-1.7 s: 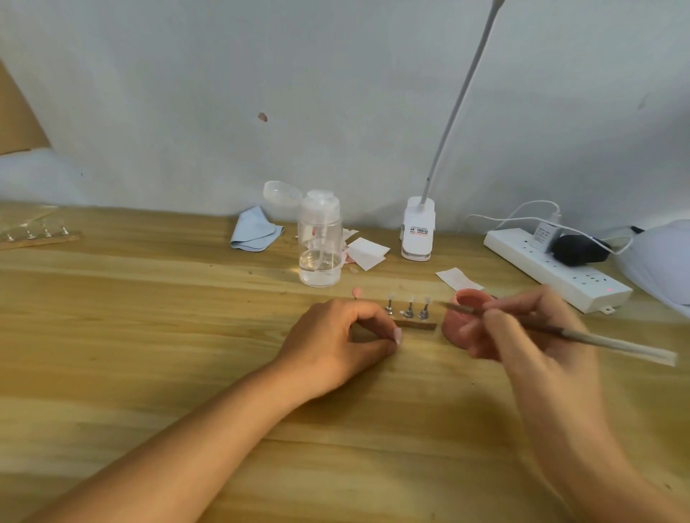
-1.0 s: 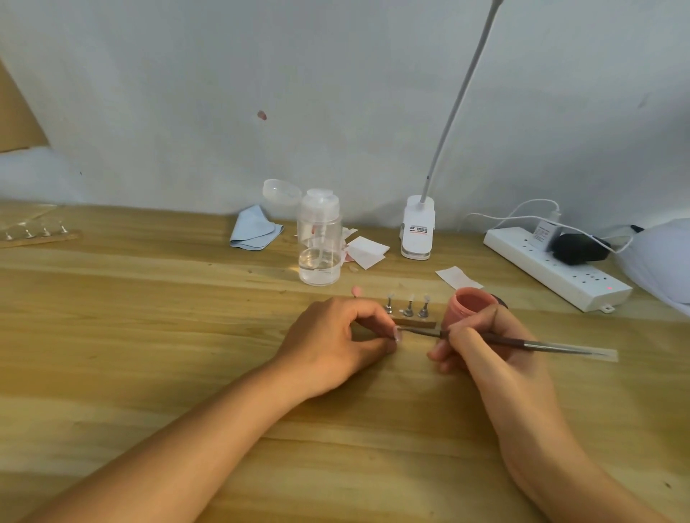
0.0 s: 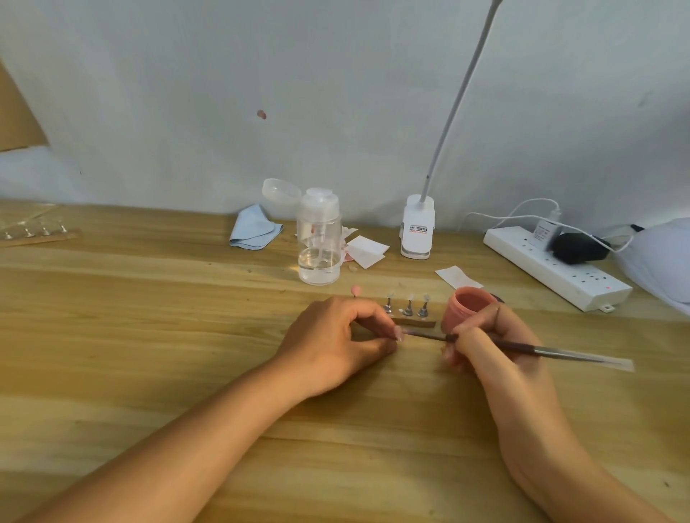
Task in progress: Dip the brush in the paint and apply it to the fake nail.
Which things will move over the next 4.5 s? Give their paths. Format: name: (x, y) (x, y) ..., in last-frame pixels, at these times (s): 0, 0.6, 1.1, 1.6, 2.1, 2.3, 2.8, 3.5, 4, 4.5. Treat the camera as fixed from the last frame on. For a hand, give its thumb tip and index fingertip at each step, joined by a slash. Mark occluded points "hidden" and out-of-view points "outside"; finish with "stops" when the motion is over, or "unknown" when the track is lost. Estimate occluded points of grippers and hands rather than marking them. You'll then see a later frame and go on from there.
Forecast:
nail art brush: (517, 348) (525, 344) (508, 339) (511, 349) (513, 343) (538, 344) (473, 353) (484, 341) (472, 344) (459, 356)
wooden nail holder strip: (397, 320) (397, 320) (397, 320) (397, 320) (397, 320) (397, 320) hidden hidden (386, 315) (388, 337)
fake nail on metal stand: (398, 333) (396, 333) (394, 330) (399, 331) (399, 330) (398, 328) (417, 320) (432, 318) (426, 331) (414, 339)
fake nail on metal stand: (389, 304) (389, 304) (389, 304) (389, 304) (389, 304) (389, 304) hidden hidden (388, 302) (398, 326)
left hand: (398, 345)/(402, 344) (397, 344)/(402, 342) (396, 344)/(399, 339) (397, 341)/(403, 338) (397, 340)/(402, 335) (397, 341)/(402, 336) (414, 337)/(420, 325) (398, 327)/(418, 317) (361, 319)/(343, 296) (363, 347)/(364, 332)
right hand: (445, 336)/(460, 349) (459, 330)/(468, 345) (450, 324)/(454, 337) (445, 336)/(452, 338) (454, 329)/(460, 341) (473, 318)/(484, 347) (417, 344)/(429, 323) (423, 339)/(456, 314) (421, 343)/(442, 318) (414, 352)/(430, 326)

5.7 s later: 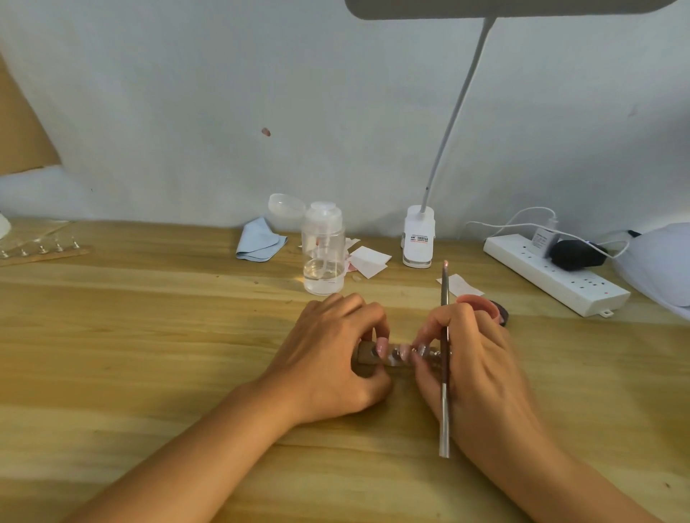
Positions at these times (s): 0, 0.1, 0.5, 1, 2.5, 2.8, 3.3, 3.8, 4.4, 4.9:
nail art brush: (445, 359) (442, 360) (440, 363) (436, 367) (481, 360) (483, 364) (469, 367) (475, 370) (483, 366) (473, 361)
wooden nail holder strip: (401, 358) (401, 358) (378, 326) (375, 315) (389, 320) (387, 320) (386, 323) stops
fake nail on metal stand: (402, 353) (401, 353) (364, 315) (367, 314) (386, 319) (386, 319) (385, 320) (385, 319) (383, 318) (379, 318)
fake nail on metal stand: (420, 349) (419, 351) (416, 353) (413, 357) (375, 372) stops
left hand: (385, 371)/(384, 347) (383, 372)/(382, 346) (356, 329)/(345, 319) (348, 318)/(350, 308) (365, 337)/(363, 316) (370, 342)/(363, 319) (371, 341)/(364, 321) stops
right hand: (416, 355)/(428, 341) (416, 354)/(425, 341) (412, 357)/(421, 344) (410, 363)/(417, 345) (420, 336)/(428, 328) (424, 330)/(431, 326) (409, 342)/(419, 337) (413, 342)/(421, 341) (421, 336)/(428, 340) (416, 332)/(420, 331)

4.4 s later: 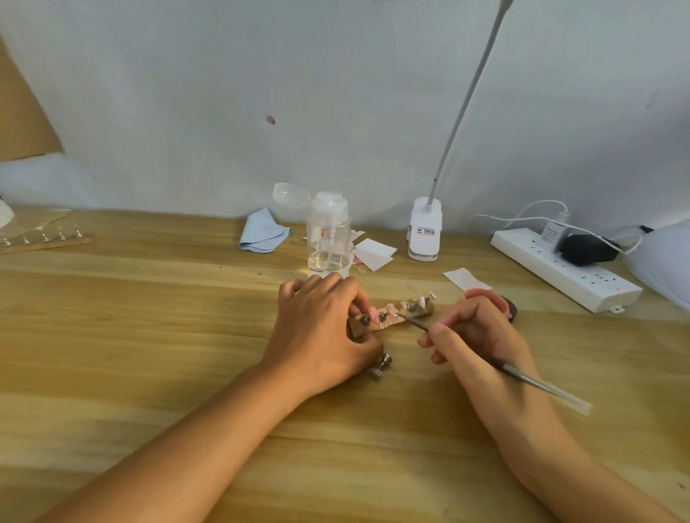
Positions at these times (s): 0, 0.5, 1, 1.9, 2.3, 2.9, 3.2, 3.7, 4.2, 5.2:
nail art brush: (493, 361) (482, 356) (437, 390) (480, 359) (500, 349) (564, 311) (544, 308) (572, 325) (515, 361) (580, 309)
fake nail on metal stand: (389, 312) (385, 311) (370, 298) hidden hidden (372, 291) stops
fake nail on metal stand: (381, 367) (381, 367) (381, 367) (423, 323) (417, 317) (408, 333) (411, 337) (404, 333) (407, 334) (407, 341)
left hand: (374, 334)/(368, 315) (372, 333)/(365, 316) (354, 313)/(348, 284) (424, 333)/(430, 319) (421, 327)/(414, 321) (406, 340)/(414, 334) (409, 345)/(411, 341) (401, 343)/(406, 337) (405, 345)/(406, 340) (405, 344)/(412, 342)
right hand: (429, 330)/(436, 334) (424, 325)/(427, 325) (395, 361)/(386, 346) (423, 336)/(454, 304) (453, 303)/(455, 286) (513, 296)/(519, 306) (501, 291)/(506, 305) (511, 295)/(496, 296) (440, 340)/(453, 347) (522, 300)/(529, 300)

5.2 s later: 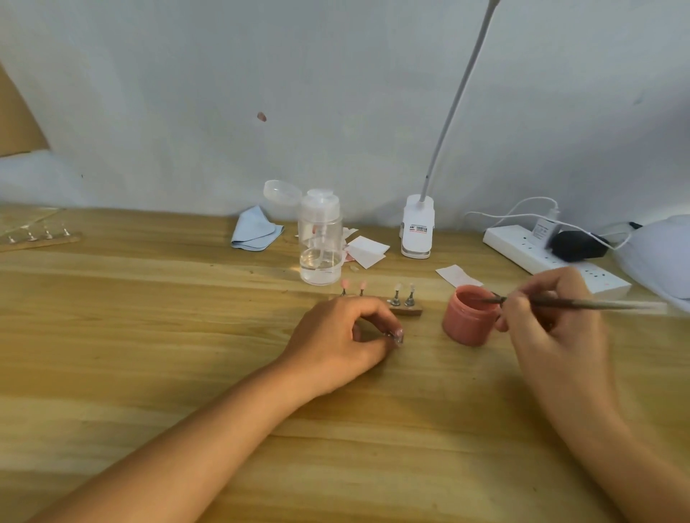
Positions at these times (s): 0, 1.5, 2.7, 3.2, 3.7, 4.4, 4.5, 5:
nail art brush: (568, 304) (509, 333) (533, 341) (515, 355) (499, 359) (530, 337) (559, 320) (531, 300)
fake nail on metal stand: (398, 338) (401, 332) (399, 328) (398, 329) (397, 328) (399, 326) (398, 324) (399, 320)
right hand: (512, 295)/(519, 296) (438, 329)/(446, 336) (468, 306)/(470, 306) (447, 331)/(461, 339) (432, 336)/(441, 342) (475, 303)/(472, 289) (503, 297)/(487, 281) (491, 281)/(488, 297)

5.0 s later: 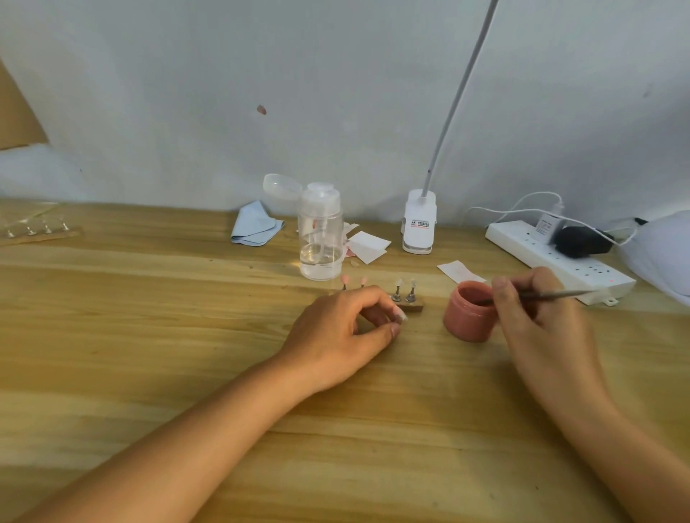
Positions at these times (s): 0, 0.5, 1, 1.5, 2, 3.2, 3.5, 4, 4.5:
nail art brush: (535, 297) (517, 326) (502, 331) (551, 334) (537, 293) (511, 330) stops
right hand: (494, 277)/(491, 293) (448, 323)/(455, 327) (437, 321)/(451, 335) (466, 304)/(476, 303) (490, 289)/(493, 298) (446, 320)/(451, 325) (450, 324)/(452, 326) (446, 324)/(451, 327) (449, 319)/(454, 324)

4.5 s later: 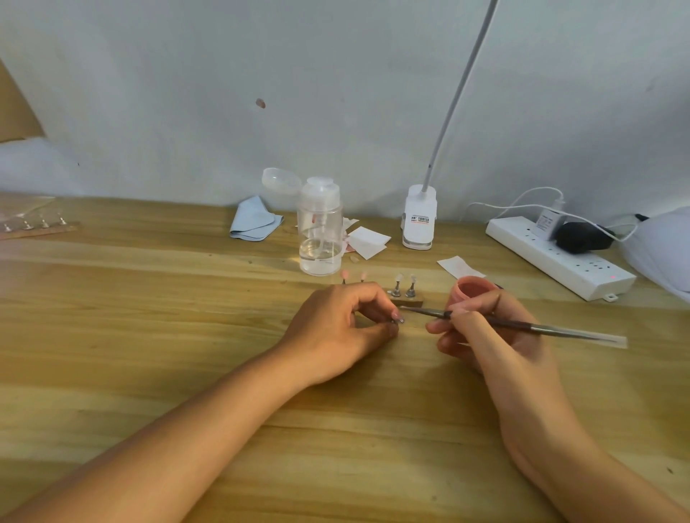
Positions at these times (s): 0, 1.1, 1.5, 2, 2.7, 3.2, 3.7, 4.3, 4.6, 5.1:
nail art brush: (513, 325) (523, 334) (515, 334) (523, 333) (543, 292) (545, 323) (520, 325) (576, 316) (557, 295) (529, 323)
right hand: (449, 314)/(455, 319) (450, 328)/(453, 320) (439, 328)/(444, 325) (449, 326)/(453, 326) (485, 285)/(495, 294) (468, 307)/(471, 310) (453, 318)/(454, 322) (507, 298)/(514, 289) (503, 283)/(508, 293) (466, 308)/(467, 322)

